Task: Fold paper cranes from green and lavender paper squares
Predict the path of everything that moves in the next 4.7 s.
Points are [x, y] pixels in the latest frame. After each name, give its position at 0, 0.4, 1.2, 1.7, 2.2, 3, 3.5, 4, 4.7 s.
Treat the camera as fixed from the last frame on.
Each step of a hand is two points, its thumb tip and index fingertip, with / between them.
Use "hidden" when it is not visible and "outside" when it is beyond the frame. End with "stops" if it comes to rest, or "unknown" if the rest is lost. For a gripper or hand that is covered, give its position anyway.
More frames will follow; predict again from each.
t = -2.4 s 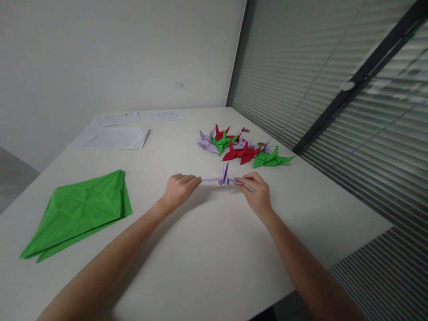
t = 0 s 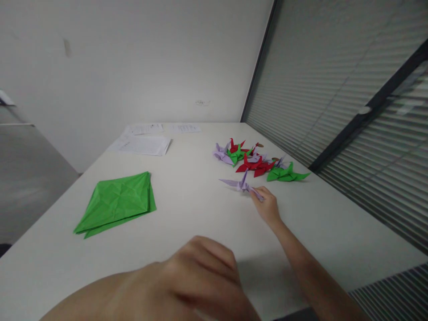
lavender paper crane: [242, 185] [245, 171] [237, 164] stops
green paper square: [119, 198] [119, 198] [120, 197] [169, 165] [206, 197] [208, 205] stops
left hand: outside [151, 209]/[157, 209] [128, 204]/[131, 202] [151, 162]/[151, 161] [183, 176]/[181, 178] [192, 196]/[193, 182] [208, 216]/[202, 192] [208, 216]/[204, 192] [220, 232]/[216, 203]
right hand: [251, 191]/[247, 190] [252, 177]/[249, 178] [226, 174]/[226, 169] [209, 197]/[206, 186] [224, 191]/[222, 189] [212, 205]/[212, 191] [211, 212]/[214, 193] [202, 200]/[204, 186] [212, 199]/[214, 185]

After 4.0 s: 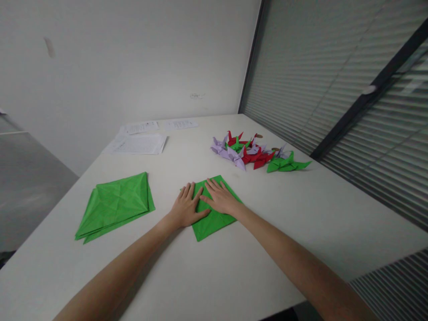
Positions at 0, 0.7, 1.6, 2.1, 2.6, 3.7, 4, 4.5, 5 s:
green paper square: [210, 205] [210, 203] [212, 197] [220, 188] [223, 192] [221, 185] [219, 190] stops
left hand: [209, 212]/[203, 188] [221, 227]/[216, 198] [216, 242]/[223, 208] [201, 193]/[202, 191] [203, 201]/[199, 195] [202, 196]/[201, 195] [200, 192]/[196, 189] [203, 197]/[200, 189] [200, 190]/[200, 189]
right hand: [201, 197]/[203, 182] [211, 195]/[213, 180] [228, 217]/[224, 207] [239, 194]/[241, 179] [244, 197]/[241, 191] [241, 192]/[240, 192] [238, 193]/[237, 191] [244, 191]/[239, 187] [240, 192]/[243, 191]

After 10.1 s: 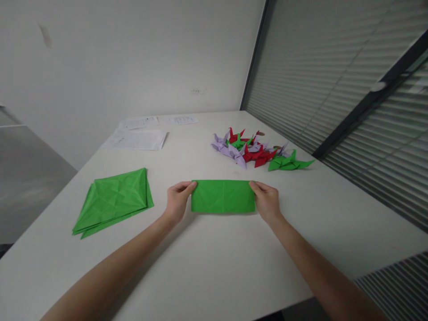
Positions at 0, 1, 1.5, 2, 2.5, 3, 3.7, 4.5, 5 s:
green paper square: [223, 197] [220, 196] [224, 197] [222, 197] [223, 197] [222, 197] [218, 209] [215, 204] [215, 204]
left hand: [197, 183]/[195, 185] [194, 181]/[192, 183] [198, 185]/[195, 186] [196, 183]/[195, 185] [196, 183]/[195, 184] [196, 183]/[194, 184] [185, 214]/[190, 214] [191, 217]/[191, 220] [198, 240]/[204, 216]
right hand: [249, 183]/[246, 184] [247, 184]/[244, 187] [248, 182]/[246, 185] [248, 182]/[246, 185] [248, 182]/[246, 186] [248, 183]/[246, 187] [253, 209]/[247, 206] [244, 215]/[239, 214] [245, 225]/[239, 217]

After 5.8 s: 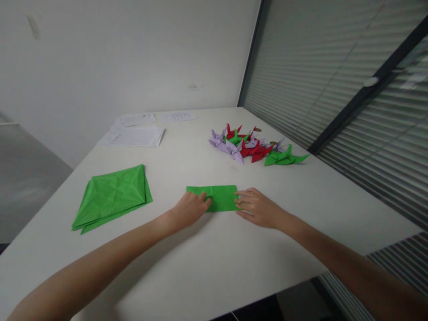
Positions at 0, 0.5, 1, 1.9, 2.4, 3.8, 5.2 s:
left hand: [200, 206]/[205, 204] [214, 210]/[208, 199] [207, 205]/[207, 195] [209, 206]/[211, 198] [210, 206]/[210, 199] [203, 205]/[200, 187] [206, 202]/[204, 183]
right hand: [237, 212]/[234, 210] [225, 212]/[225, 201] [217, 207]/[215, 193] [202, 216]/[215, 193] [214, 209]/[227, 191] [210, 210]/[215, 185] [223, 201]/[224, 185]

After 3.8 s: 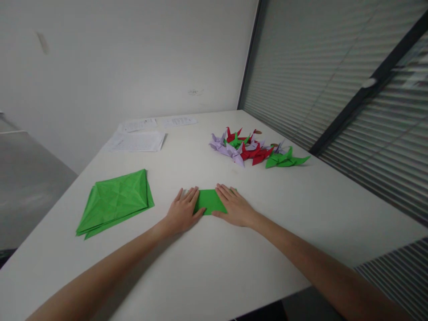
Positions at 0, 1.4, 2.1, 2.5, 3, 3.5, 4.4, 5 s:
green paper square: [210, 202] [213, 201] [212, 201] [213, 201] [212, 207] [218, 188] [218, 193] [218, 192]
left hand: [204, 208]/[201, 190] [207, 206]/[205, 186] [206, 206]/[203, 186] [206, 205]/[204, 188] [199, 202]/[202, 185] [200, 198]/[205, 200] [213, 200]/[219, 188] [213, 200]/[220, 189]
right hand: [212, 213]/[216, 189] [224, 205]/[225, 188] [215, 207]/[218, 186] [219, 207]/[223, 186] [228, 200]/[227, 189] [240, 195]/[237, 196] [233, 211]/[229, 208] [222, 198]/[219, 195]

